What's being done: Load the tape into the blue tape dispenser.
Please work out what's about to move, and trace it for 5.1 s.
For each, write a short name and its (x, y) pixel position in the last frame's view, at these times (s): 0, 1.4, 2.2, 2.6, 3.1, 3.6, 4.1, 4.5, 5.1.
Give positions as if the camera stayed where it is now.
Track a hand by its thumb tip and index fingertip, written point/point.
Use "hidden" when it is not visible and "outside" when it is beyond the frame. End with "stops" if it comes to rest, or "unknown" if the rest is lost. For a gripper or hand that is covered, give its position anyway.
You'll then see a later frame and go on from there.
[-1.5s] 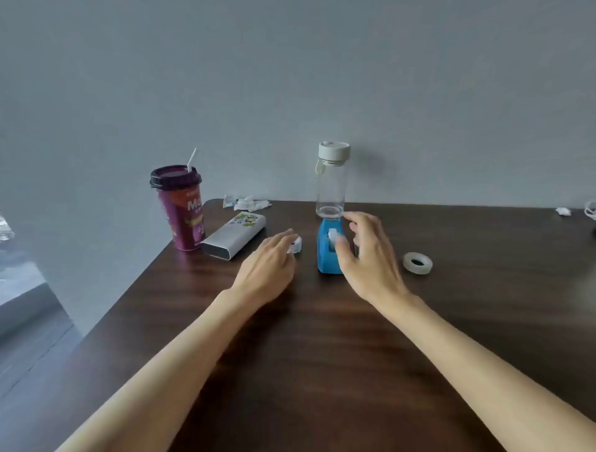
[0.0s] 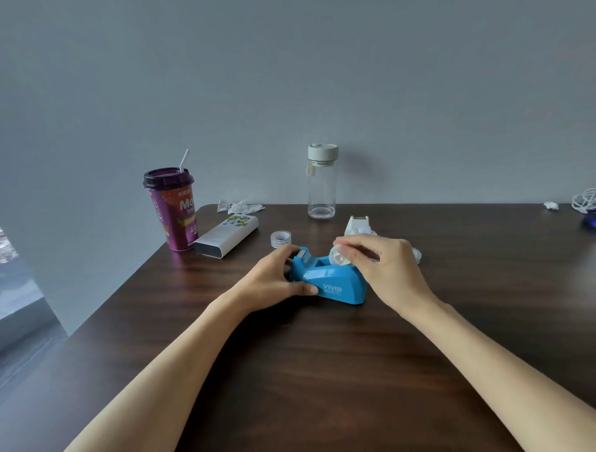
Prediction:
blue tape dispenser: (328, 280) (303, 263) stops
thin white tape ring: (339, 255) (334, 273) (335, 280) (335, 278) (335, 287) stops
small white dispenser spool: (339, 256) (327, 270) (327, 278) (328, 277) (316, 252) (324, 255) (335, 245) (336, 247) (349, 221)
clear whitish tape roll: (280, 240) (280, 240) (280, 240) (280, 240) (280, 240) (280, 240) (280, 240) (276, 233) (335, 212)
left hand: (317, 288)/(306, 249) (331, 276)/(327, 262) (333, 284)/(328, 271) (333, 281)/(329, 270) (314, 263)/(312, 245) (316, 263)/(317, 244) (270, 254)/(280, 231) (270, 234)/(268, 233) (328, 216)/(331, 223)
right hand: (341, 249)/(336, 235) (335, 260)/(336, 246) (339, 275)/(337, 258) (338, 269)/(339, 253) (328, 278)/(322, 265) (329, 253)/(329, 243) (340, 245)/(334, 232) (342, 244)/(334, 234) (351, 228)/(357, 212)

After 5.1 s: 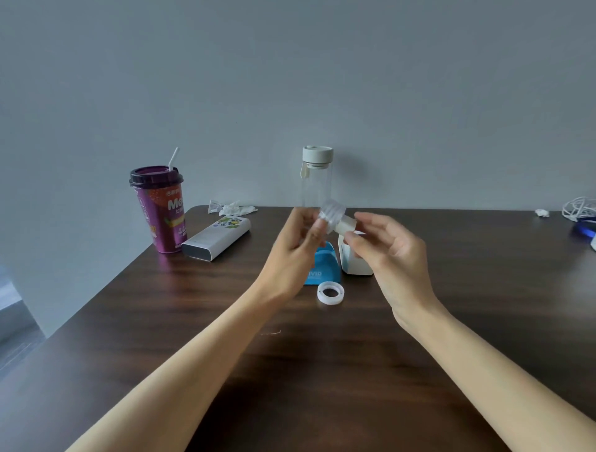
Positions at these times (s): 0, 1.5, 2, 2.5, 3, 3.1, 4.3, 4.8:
small white dispenser spool: (346, 225) hidden hidden (323, 234) (318, 244) (317, 245) hidden hidden
clear whitish tape roll: (332, 214) (346, 247) (343, 243) (322, 230) (313, 240) (313, 242) (311, 246) (310, 247)
left hand: (324, 219)/(327, 226) (335, 242)/(329, 249) (327, 235)/(327, 246) (286, 221)/(291, 229) (280, 231)/(285, 237) (281, 233)/(285, 237) (257, 242)/(259, 236) (251, 230)/(251, 225)
right hand: (347, 232)/(354, 214) (339, 254)/(346, 236) (337, 247)/(344, 234) (324, 234)/(329, 211) (320, 240)/(319, 222) (321, 241)/(320, 223) (328, 252)/(323, 232) (328, 253)/(323, 234)

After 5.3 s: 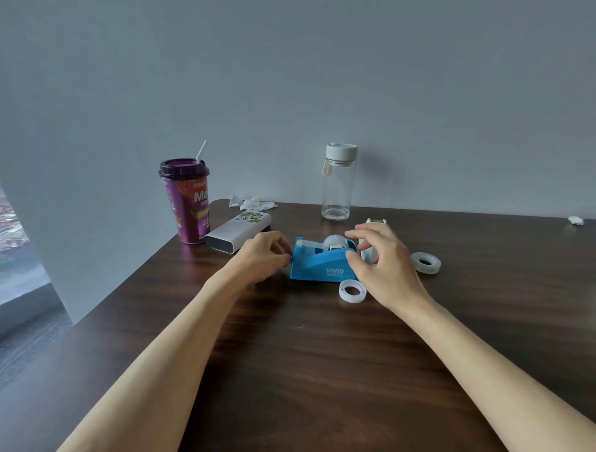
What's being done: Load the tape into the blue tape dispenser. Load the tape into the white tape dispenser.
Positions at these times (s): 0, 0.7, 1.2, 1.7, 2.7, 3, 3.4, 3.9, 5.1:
blue tape dispenser: (322, 265) (323, 263) (328, 267) (330, 259) (335, 244) stops
white tape dispenser: (371, 245) (371, 245) (371, 245) (371, 245) (371, 245) (388, 251) (379, 249) (386, 280) (351, 278)
thin white tape ring: (352, 291) (352, 291) (352, 291) (352, 291) (362, 305) (308, 261) (292, 254) hidden hidden
clear whitish tape roll: (335, 243) (337, 244) (339, 249) (332, 245) (332, 231) (332, 231) (332, 231) (332, 231) hidden
pale lavender tape core: hidden hidden (384, 237) (384, 237) (384, 237) (384, 241) (387, 241) (397, 261) (353, 240)
left hand: (289, 256)/(293, 253) (287, 260)/(288, 261) (311, 266)/(291, 257) (329, 283)/(308, 247) (364, 312)/(363, 288) (318, 263)/(311, 257) (297, 256)/(291, 232) (350, 271)/(351, 241) (356, 251)/(344, 229)
right hand: (350, 252)/(345, 233) (339, 264)/(348, 231) (344, 271)/(348, 247) (340, 265)/(345, 248) (386, 239)/(378, 233) (373, 246)/(384, 227) (370, 257)/(384, 218) (392, 286)/(375, 268) (352, 237)/(355, 228)

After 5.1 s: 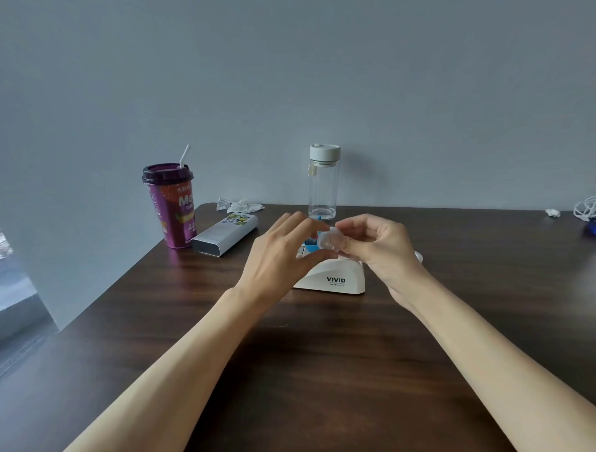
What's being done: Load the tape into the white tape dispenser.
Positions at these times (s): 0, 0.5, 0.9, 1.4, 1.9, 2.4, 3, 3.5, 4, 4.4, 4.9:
pale lavender tape core: (331, 240) (334, 239) (333, 238) (373, 254) (369, 263) stops
small white dispenser spool: (325, 240) (328, 241) (328, 239) (325, 239) (326, 243) (324, 222) (332, 231) (350, 238) (340, 237) (340, 241) (341, 244)
yellowish clear tape roll: (419, 256) hidden hidden hidden (406, 257) (359, 215) (339, 231) (344, 235) stops
left hand: (337, 250)/(325, 229) (331, 247)/(324, 230) (333, 248)/(324, 230) (321, 245)/(324, 226) (322, 249)/(325, 233) (325, 228)/(324, 216) (333, 238)/(334, 227) (327, 234)/(336, 234) (334, 235)/(337, 237) (330, 243)/(333, 239) (332, 226)/(324, 233)
right hand: (331, 236)/(335, 228) (333, 235)/(340, 225) (334, 231)/(341, 224) (374, 257)/(364, 251) (392, 263)/(407, 242) (363, 219)/(360, 207) (342, 240)/(338, 221) (345, 236)/(357, 229) (341, 239)/(339, 230) (338, 247)/(340, 235) (335, 249)/(336, 227)

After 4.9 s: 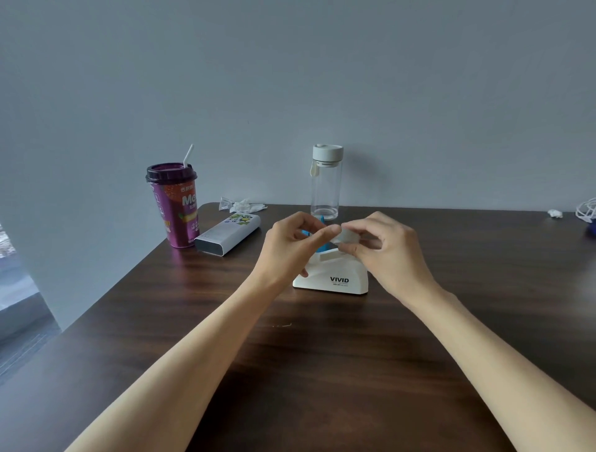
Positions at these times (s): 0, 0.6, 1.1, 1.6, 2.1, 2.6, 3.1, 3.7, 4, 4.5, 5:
yellowish clear tape roll: (346, 237) (346, 243) (339, 251) stops
left hand: (336, 225)/(327, 232) (316, 231)/(317, 225) (301, 235)/(305, 228) (278, 236)/(281, 230) (285, 251)/(286, 245) (271, 238)/(275, 234) (291, 273)/(291, 273) (288, 233)/(300, 247) (293, 237)/(300, 254) (296, 247)/(297, 256) (293, 249)/(292, 246)
right hand: (339, 248)/(340, 226) (345, 243)/(345, 220) (352, 243)/(347, 246) (350, 242)/(342, 240) (351, 242)/(344, 242) (351, 243)/(344, 244) (349, 244)/(344, 240) (336, 271)/(335, 238) stops

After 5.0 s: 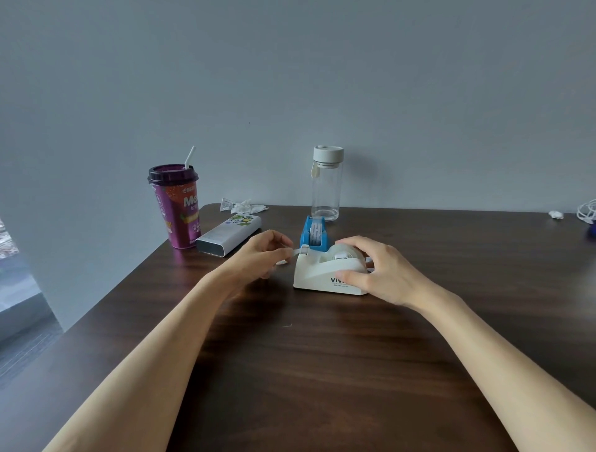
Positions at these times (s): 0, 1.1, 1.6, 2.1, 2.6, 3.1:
white tape dispenser: (328, 275) (330, 276) (353, 280) (365, 270) (360, 249) (360, 249)
pale lavender tape core: (370, 261) (370, 261) hidden hidden hidden (405, 262)
yellowish clear tape roll: (343, 253) (343, 253) (368, 259) (369, 256) (361, 238) (361, 238)
left hand: (293, 250)/(293, 247) (294, 267)/(299, 257) (308, 275)/(299, 271) (307, 274)/(298, 269) (304, 267)/(296, 268) (281, 257)/(285, 249)
right hand: (337, 271)/(334, 239) (338, 276)/(338, 237) (356, 281)/(358, 253) (347, 279)/(362, 236) (361, 231)/(370, 234) (399, 263)/(389, 256)

